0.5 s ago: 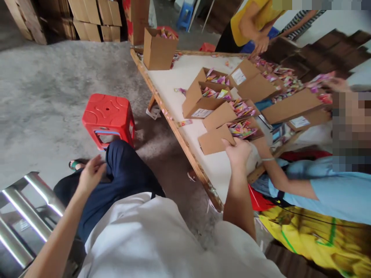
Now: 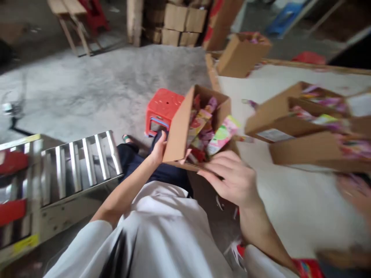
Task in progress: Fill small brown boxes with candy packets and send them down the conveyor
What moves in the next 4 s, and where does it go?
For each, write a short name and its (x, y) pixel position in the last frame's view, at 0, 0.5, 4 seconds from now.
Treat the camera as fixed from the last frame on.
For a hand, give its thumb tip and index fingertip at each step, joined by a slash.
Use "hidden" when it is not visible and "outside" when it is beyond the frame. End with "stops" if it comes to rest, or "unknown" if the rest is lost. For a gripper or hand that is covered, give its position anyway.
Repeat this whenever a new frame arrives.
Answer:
small brown box of candy packets: (198, 130) (60, 168) (69, 167)
right hand: (201, 171)/(197, 173) (91, 165)/(88, 166) (96, 155)/(93, 165)

